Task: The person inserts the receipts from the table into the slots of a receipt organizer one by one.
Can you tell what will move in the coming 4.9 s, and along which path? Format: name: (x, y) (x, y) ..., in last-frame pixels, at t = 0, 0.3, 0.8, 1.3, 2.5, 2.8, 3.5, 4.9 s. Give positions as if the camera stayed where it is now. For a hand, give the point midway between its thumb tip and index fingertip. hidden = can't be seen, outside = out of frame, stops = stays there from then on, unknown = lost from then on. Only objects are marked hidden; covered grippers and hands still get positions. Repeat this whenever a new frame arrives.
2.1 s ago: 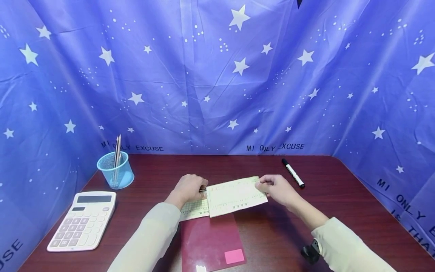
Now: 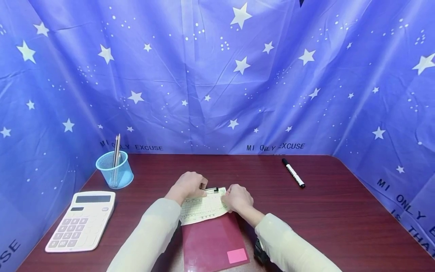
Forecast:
pale yellow paper receipt: (205, 206) (204, 204) (204, 204) (205, 205) (206, 205) (206, 205) (216, 200) (226, 194)
dark red clipboard receipt organizer: (213, 230) (213, 229) (214, 229) (213, 229) (213, 229) (214, 230) (219, 224) (230, 215)
left hand: (205, 195) (206, 194) (206, 195) (206, 196) (202, 205) (196, 210) (202, 203) (212, 197)
right hand: (229, 200) (227, 198) (228, 198) (227, 198) (228, 217) (228, 226) (239, 224) (247, 209)

